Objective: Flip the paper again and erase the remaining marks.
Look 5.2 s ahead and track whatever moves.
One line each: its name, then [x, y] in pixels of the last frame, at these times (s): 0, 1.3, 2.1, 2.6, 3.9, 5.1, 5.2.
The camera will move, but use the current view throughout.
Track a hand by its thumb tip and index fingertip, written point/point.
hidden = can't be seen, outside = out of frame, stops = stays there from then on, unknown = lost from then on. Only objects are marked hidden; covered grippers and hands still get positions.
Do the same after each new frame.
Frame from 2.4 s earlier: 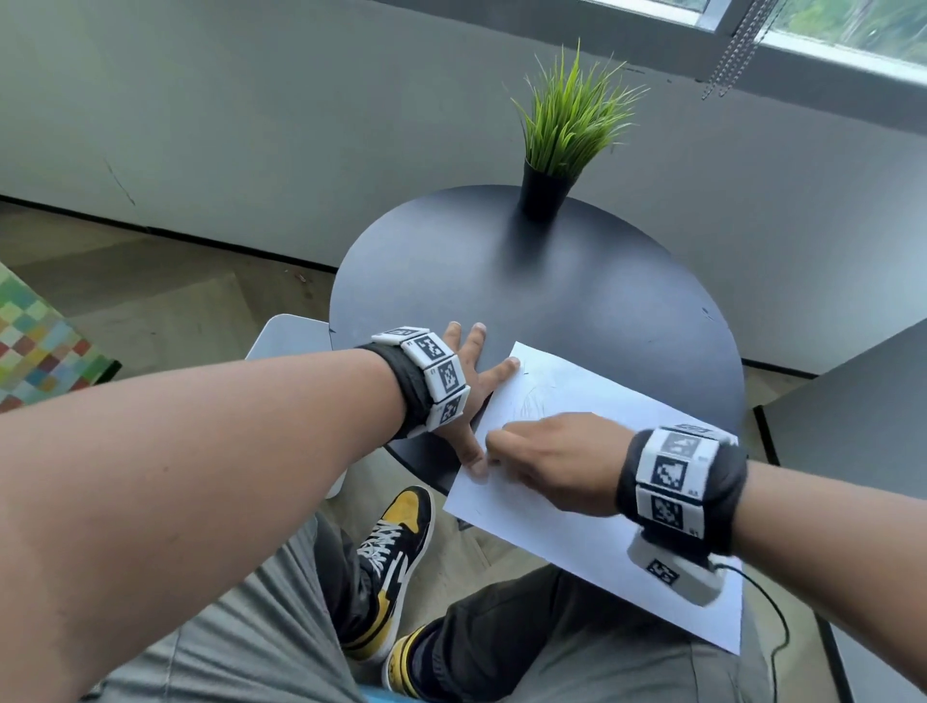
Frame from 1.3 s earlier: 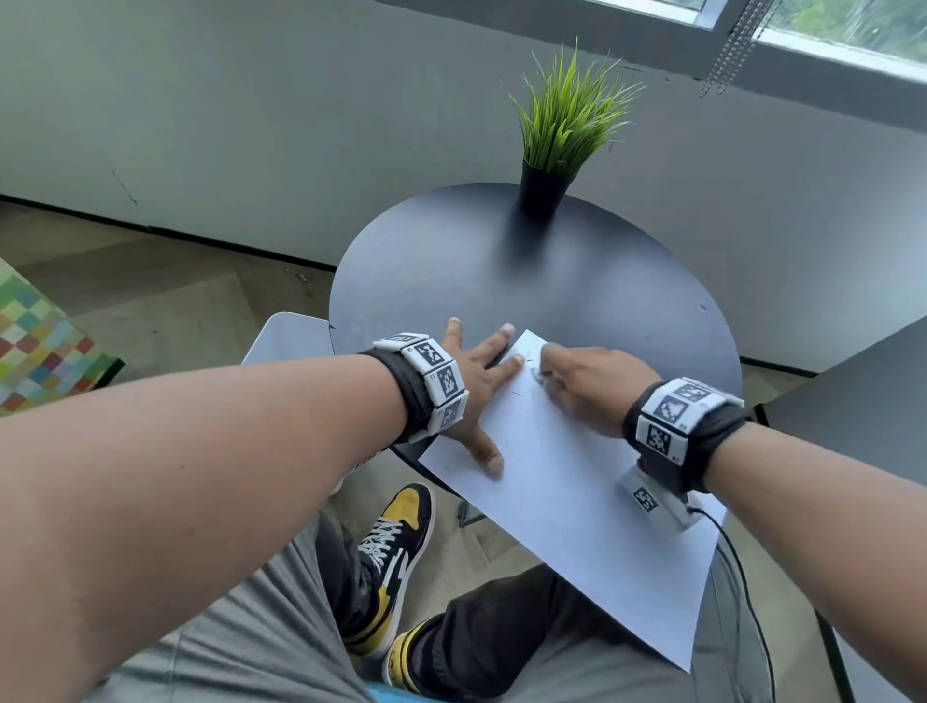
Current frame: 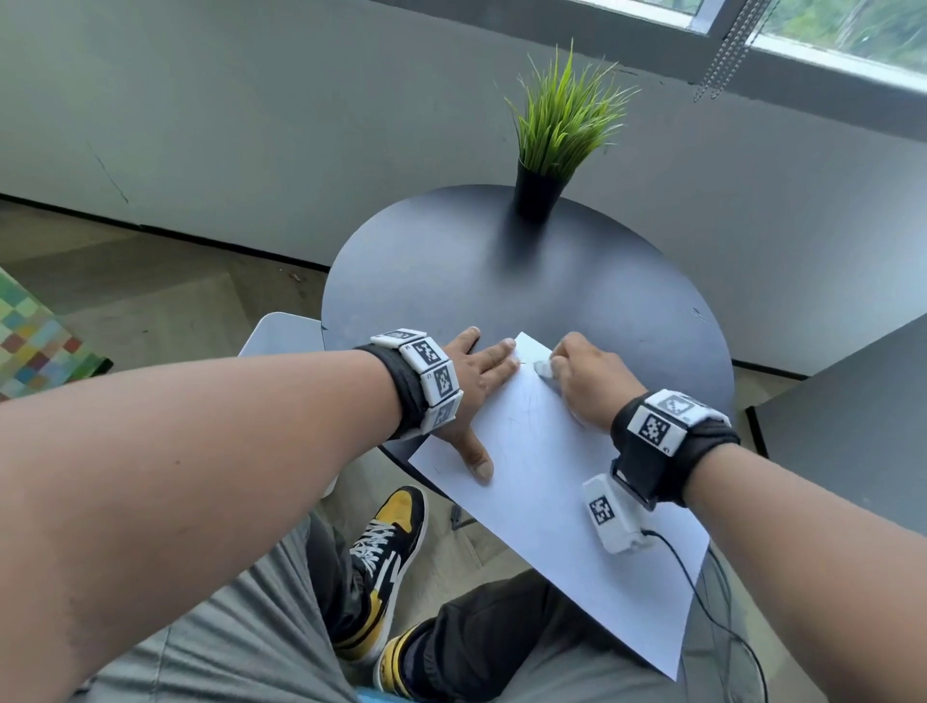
white sheet of paper: [562, 486] [562, 515] [553, 497] stops
small white eraser: [543, 370] [499, 457] [520, 408] [511, 414] [506, 434] [538, 393] [520, 427]
left hand: [489, 479]/[511, 354] [491, 484]/[513, 356] [488, 484]/[508, 357] [491, 481]/[512, 356] [501, 495]/[519, 367] stops
right hand: [546, 365]/[556, 370] [494, 454]/[516, 449] [514, 409]/[535, 412] [510, 412]/[525, 412] [509, 429]/[516, 422] [535, 395]/[548, 393] [516, 423]/[533, 420]

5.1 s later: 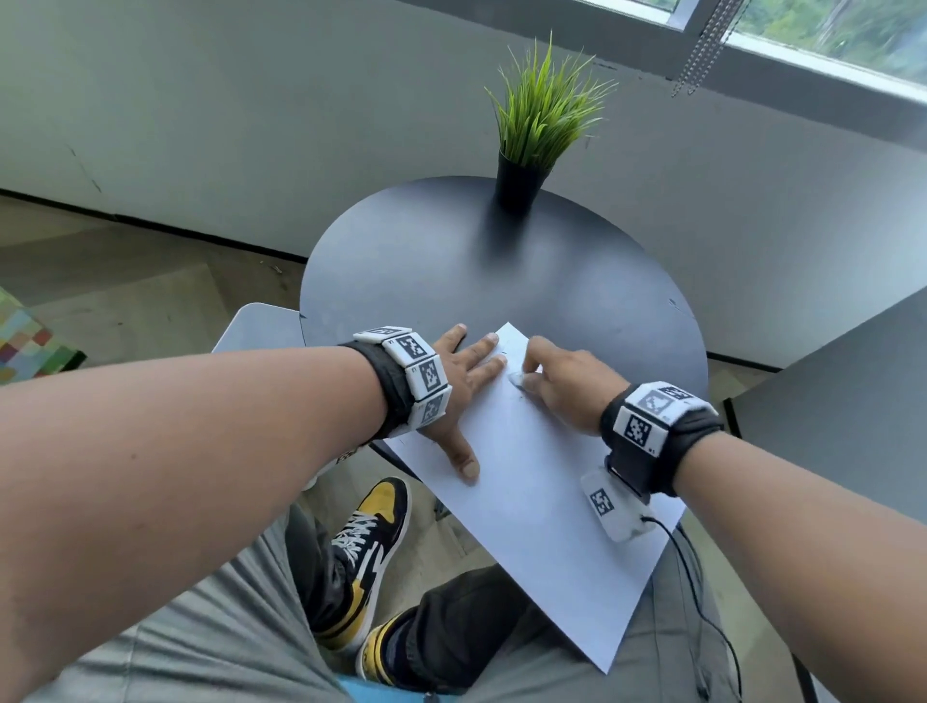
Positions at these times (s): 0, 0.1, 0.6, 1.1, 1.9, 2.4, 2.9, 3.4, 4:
white sheet of paper: [536, 486] [533, 486] [535, 485] [534, 494] [532, 483] [532, 494] [546, 483] [550, 444] [548, 444]
small white eraser: [517, 380] [499, 413] [520, 387] [489, 448] [525, 398] [489, 456] [516, 393] [489, 360] [491, 356]
left hand: [475, 476]/[498, 353] [474, 478]/[497, 353] [475, 478]/[501, 353] [474, 480]/[506, 358] [474, 480]/[506, 357] [475, 481]/[507, 358] [480, 480]/[491, 369] [477, 454]/[483, 379] [484, 448]/[470, 336]
right hand: [514, 381]/[527, 379] [496, 409]/[513, 406] [517, 388]/[529, 384] [497, 445]/[505, 438] [521, 400]/[534, 397] [497, 453]/[506, 446] [517, 390]/[542, 391] [499, 370]/[505, 363] [490, 360]/[503, 354]

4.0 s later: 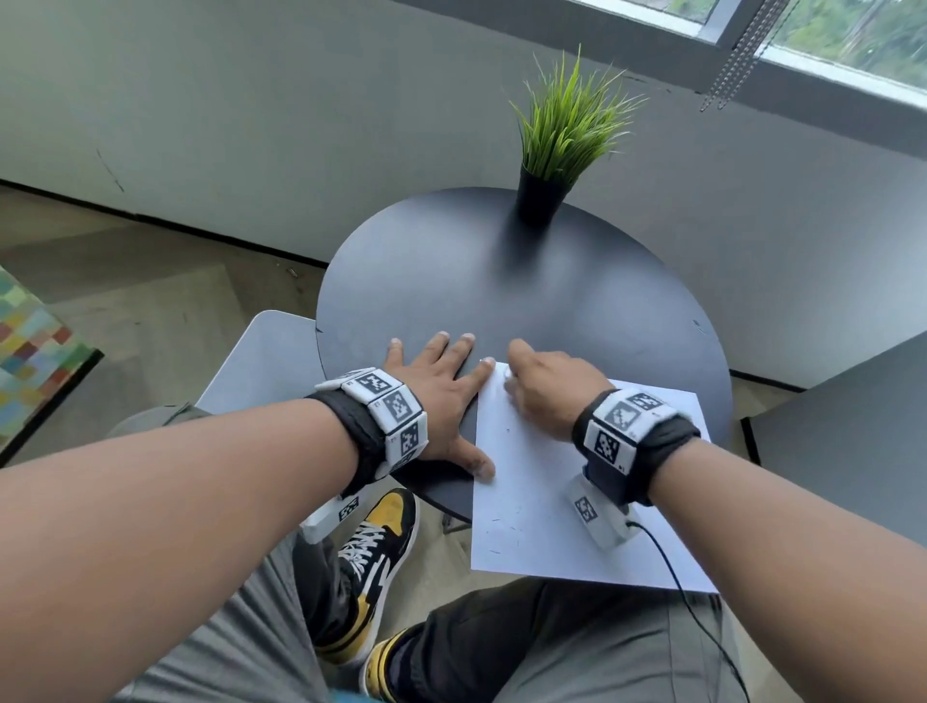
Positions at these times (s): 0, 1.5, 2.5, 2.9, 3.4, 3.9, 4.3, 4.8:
white sheet of paper: [565, 471] [572, 471] [570, 498] [564, 499] [577, 481] [569, 504] [580, 482] [597, 450]
small white eraser: [508, 377] [536, 378] [514, 421] [524, 407] [536, 389] [547, 406] [556, 420] [516, 486]
right hand: [508, 382]/[521, 376] [539, 376]/[552, 378] [519, 413]/[529, 404] [507, 421]/[505, 391] [540, 389]/[550, 390] [530, 439]/[537, 436] [556, 421]/[576, 426] [528, 486]/[546, 488]

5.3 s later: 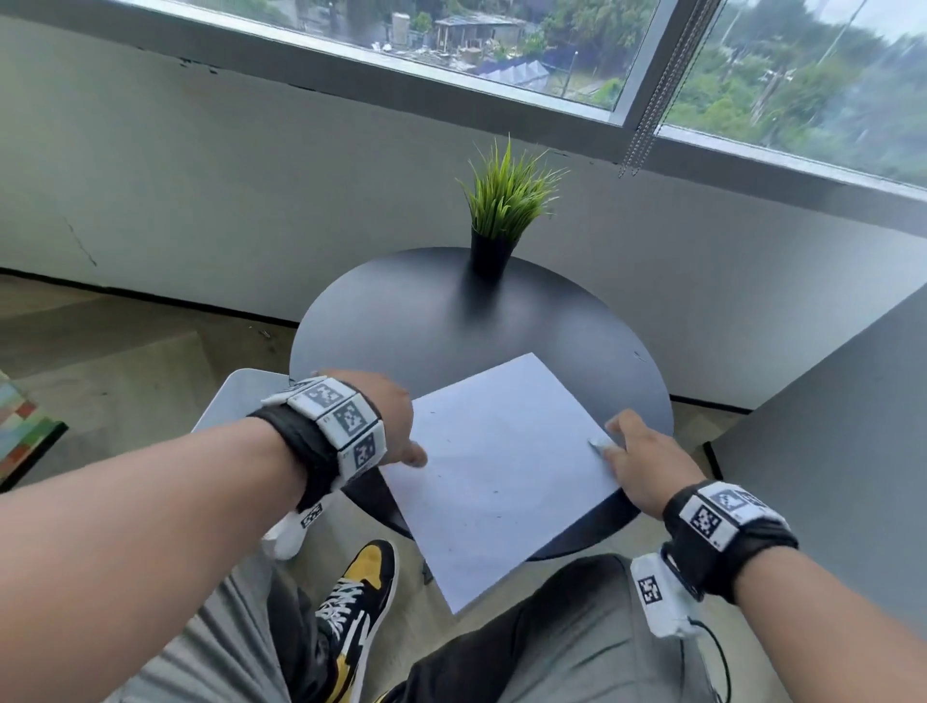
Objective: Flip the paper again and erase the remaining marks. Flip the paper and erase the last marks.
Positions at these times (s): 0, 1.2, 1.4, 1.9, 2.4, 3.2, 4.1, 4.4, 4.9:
white sheet of paper: [495, 467] [466, 338] [473, 315] [525, 262] [485, 325] [488, 408] stops
small white eraser: [597, 446] hidden hidden [593, 404] [593, 404] [587, 395] hidden hidden [504, 438]
left hand: [430, 456]/[378, 435] [439, 299]/[420, 279] [440, 290]/[417, 273] [435, 279]/[427, 275] [412, 341]/[409, 337] [421, 462]/[436, 398] [435, 491]/[446, 394] [438, 496]/[461, 402] [439, 497]/[464, 401]
right hand: [605, 440]/[613, 441] [556, 367]/[590, 346] [553, 358]/[582, 343] [617, 289]/[623, 289] [577, 340]/[583, 344] [584, 398]/[599, 399] [447, 465]/[437, 452] [465, 462]/[463, 456] [510, 442]/[519, 443]

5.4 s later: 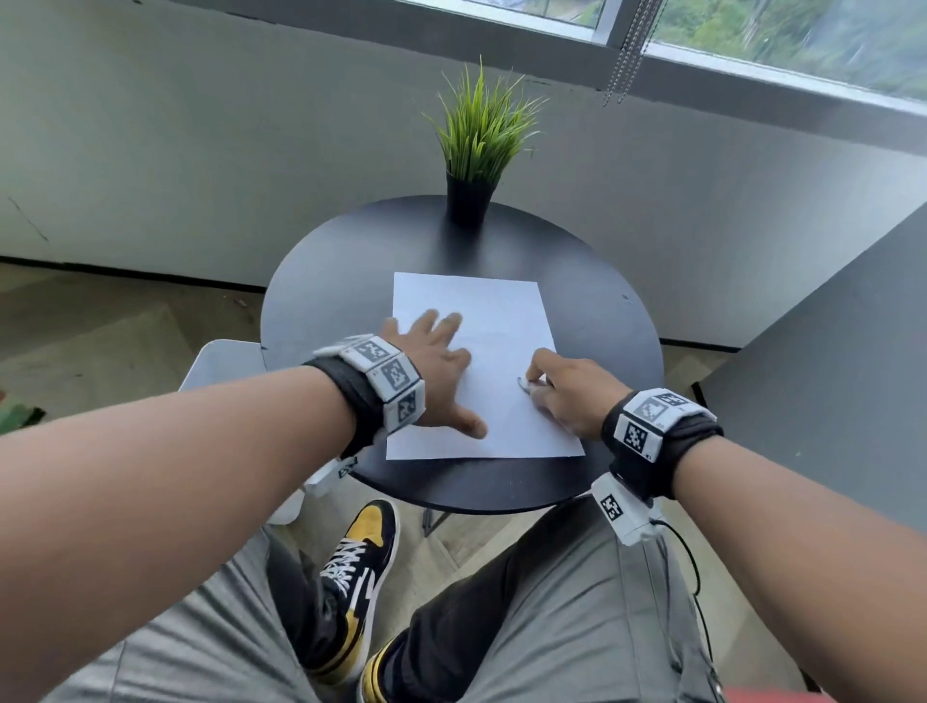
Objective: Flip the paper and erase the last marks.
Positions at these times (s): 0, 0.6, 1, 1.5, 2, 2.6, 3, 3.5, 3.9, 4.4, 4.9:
white sheet of paper: [478, 362] [473, 352] [474, 363] [473, 363] [474, 363] [473, 363] [472, 361] [469, 367] [464, 411] [455, 419] [457, 416]
small white eraser: [527, 384] hidden hidden hidden [537, 397] [513, 378] [518, 362] [525, 343] [496, 410] [525, 391] [552, 372]
left hand: [485, 433]/[464, 361] [500, 458]/[487, 352] [502, 459]/[505, 362] [497, 462]/[511, 364] [499, 462]/[512, 364] [497, 461]/[485, 350] [496, 462]/[485, 351] [490, 465]/[479, 357] [488, 452]/[470, 394] [474, 460]/[474, 353] [479, 441]/[476, 353]
right hand: [527, 384]/[534, 385] [487, 421]/[479, 409] [525, 432]/[518, 429] [520, 439]/[525, 433] [536, 402]/[552, 403] [513, 384]/[523, 381] [512, 381]/[508, 374] [535, 349]/[540, 345] [501, 412]/[513, 408] [496, 430]/[491, 415] [553, 376]/[566, 378]

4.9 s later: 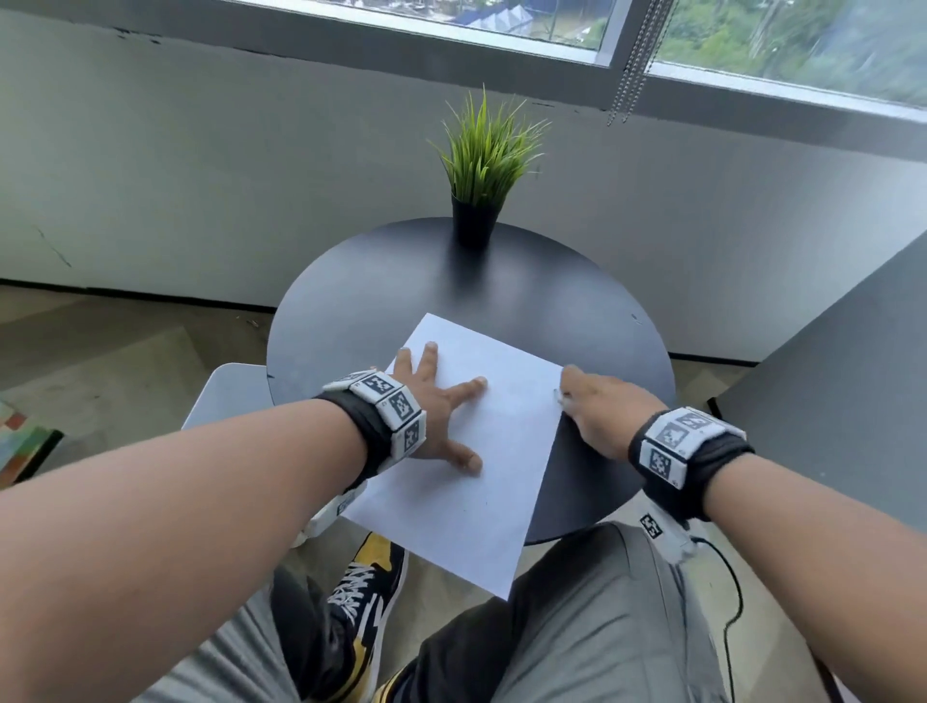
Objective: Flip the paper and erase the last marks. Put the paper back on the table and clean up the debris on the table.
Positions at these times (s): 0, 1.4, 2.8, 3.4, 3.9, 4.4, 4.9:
white sheet of paper: [463, 442] [485, 217] [513, 291] stops
small white eraser: [559, 397] [603, 414] hidden [564, 311] stops
left hand: [485, 469]/[483, 377] [397, 233]/[374, 207] [418, 323]/[453, 311] [430, 338]/[452, 303] [425, 475]/[432, 417] [382, 399]/[362, 362] [411, 443]/[399, 378]
right hand: [560, 400]/[574, 403] [609, 226]/[602, 221] [571, 381]/[575, 367] [568, 307]/[571, 299] [467, 438]/[469, 400] [444, 391]/[451, 366] [543, 407]/[572, 383]

